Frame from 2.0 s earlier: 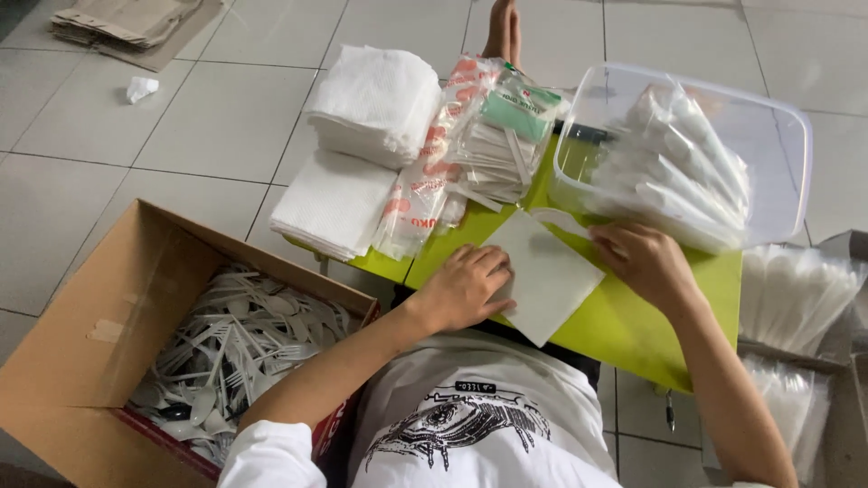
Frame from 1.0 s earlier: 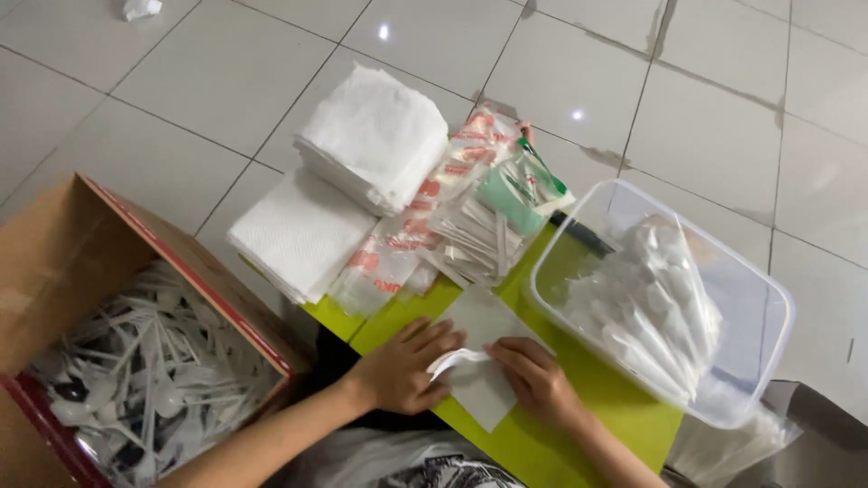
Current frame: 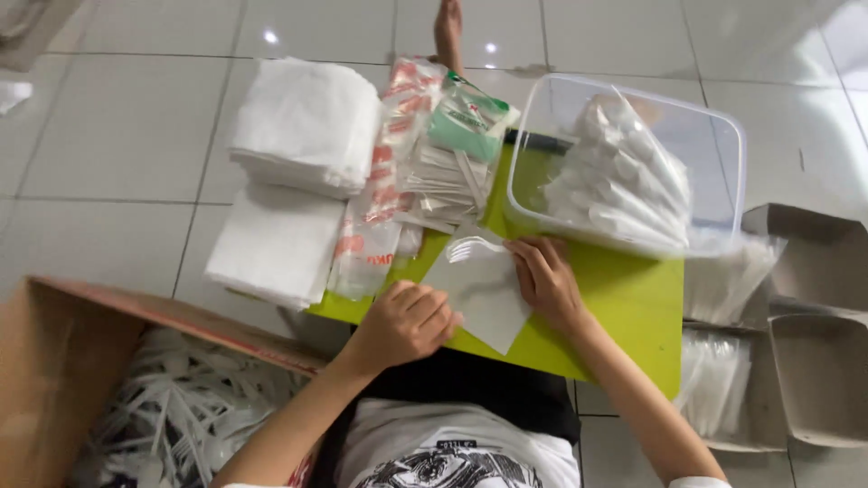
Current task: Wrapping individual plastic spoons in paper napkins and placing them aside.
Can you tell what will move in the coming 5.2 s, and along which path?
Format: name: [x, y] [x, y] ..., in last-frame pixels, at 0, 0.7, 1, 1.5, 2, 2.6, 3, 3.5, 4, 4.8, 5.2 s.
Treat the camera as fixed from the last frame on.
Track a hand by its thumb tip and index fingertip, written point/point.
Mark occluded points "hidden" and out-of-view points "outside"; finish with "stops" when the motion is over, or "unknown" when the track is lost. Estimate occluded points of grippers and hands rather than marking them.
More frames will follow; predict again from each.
white paper napkin: [480, 287] [480, 287] [480, 287] [480, 287] [480, 287] [480, 287] [480, 287] [480, 287] [480, 287] [501, 284] [486, 274]
white plastic cutlery: [483, 247] [475, 302] [485, 311] [502, 329] [502, 328] [499, 326] [499, 324] [499, 326] [491, 328] [481, 332] hidden
left hand: [458, 322]/[446, 305] [457, 301]/[458, 299] [455, 306]/[460, 303] [474, 330]/[483, 325] [471, 334]/[480, 327] [467, 330]/[476, 324] [464, 332]/[472, 324] [453, 334]/[466, 330] [460, 344]/[473, 328] [451, 339]/[476, 325] [449, 339]/[486, 319]
right hand: [515, 254]/[502, 238] [487, 306]/[491, 277] [503, 320]/[513, 281] [542, 332]/[534, 326] [538, 322]/[538, 318] [552, 332]/[534, 318] [552, 334]/[532, 321] [559, 350]/[537, 325] [509, 365]/[505, 342] [517, 337]/[515, 338] [510, 309]/[504, 301]

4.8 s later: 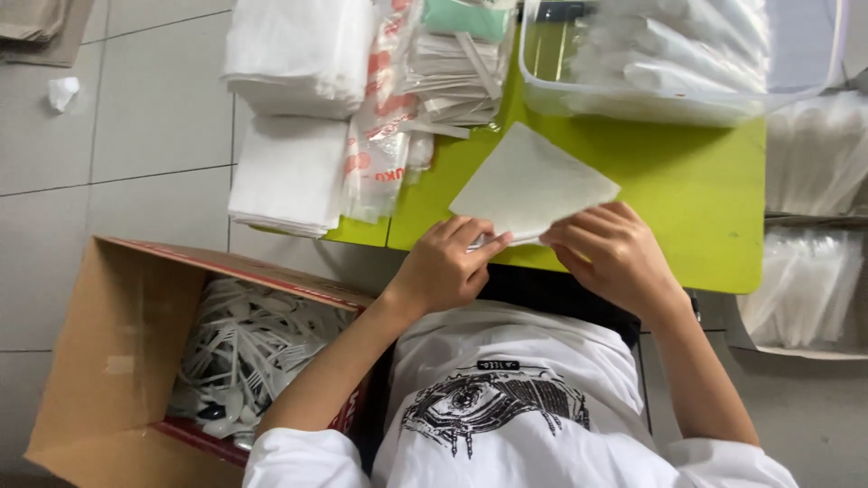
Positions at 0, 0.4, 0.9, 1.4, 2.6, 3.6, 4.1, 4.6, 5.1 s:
white paper napkin: [532, 190] [514, 183] [516, 192] [528, 197] [517, 197] [513, 200] [509, 205] [512, 207] [508, 213]
left hand: [483, 255]/[507, 237] [479, 255]/[517, 227] [479, 255]/[506, 234] [480, 246]/[504, 230] [469, 230]/[476, 209] [453, 217]/[460, 205] [451, 215]/[454, 198] [446, 212]/[452, 196] [441, 215]/[461, 206]
right hand: [552, 239]/[549, 241] [541, 212]/[534, 205] [549, 232]/[541, 228] [544, 249]/[545, 230] [548, 235]/[544, 228] [565, 222]/[549, 212] [561, 221]/[554, 214] [565, 219]/[555, 205] [568, 219]/[570, 210]

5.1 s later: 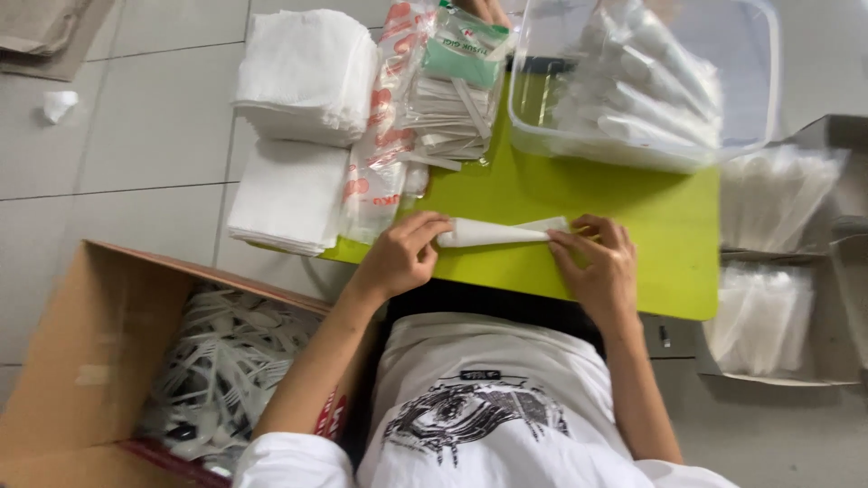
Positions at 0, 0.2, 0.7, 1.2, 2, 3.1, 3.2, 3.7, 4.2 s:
white paper napkin: [499, 233] [498, 237] [507, 236] [506, 233] [487, 234] [467, 235] [458, 234] [465, 157] [452, 159]
left hand: [434, 235]/[454, 227] [441, 236]/[453, 225] [442, 232]/[442, 225] [449, 230]/[450, 213] [440, 221]/[442, 211] [418, 208]/[425, 214] [411, 208]/[418, 214] [350, 208]/[363, 206] [358, 211]/[363, 196]
right hand: [554, 244]/[556, 235] [550, 243]/[553, 234] [563, 247]/[565, 237] [560, 253]/[562, 240] [550, 253]/[552, 240] [526, 267]/[527, 255] [512, 269]/[515, 259] [452, 239]/[455, 232] [450, 237]/[459, 231]

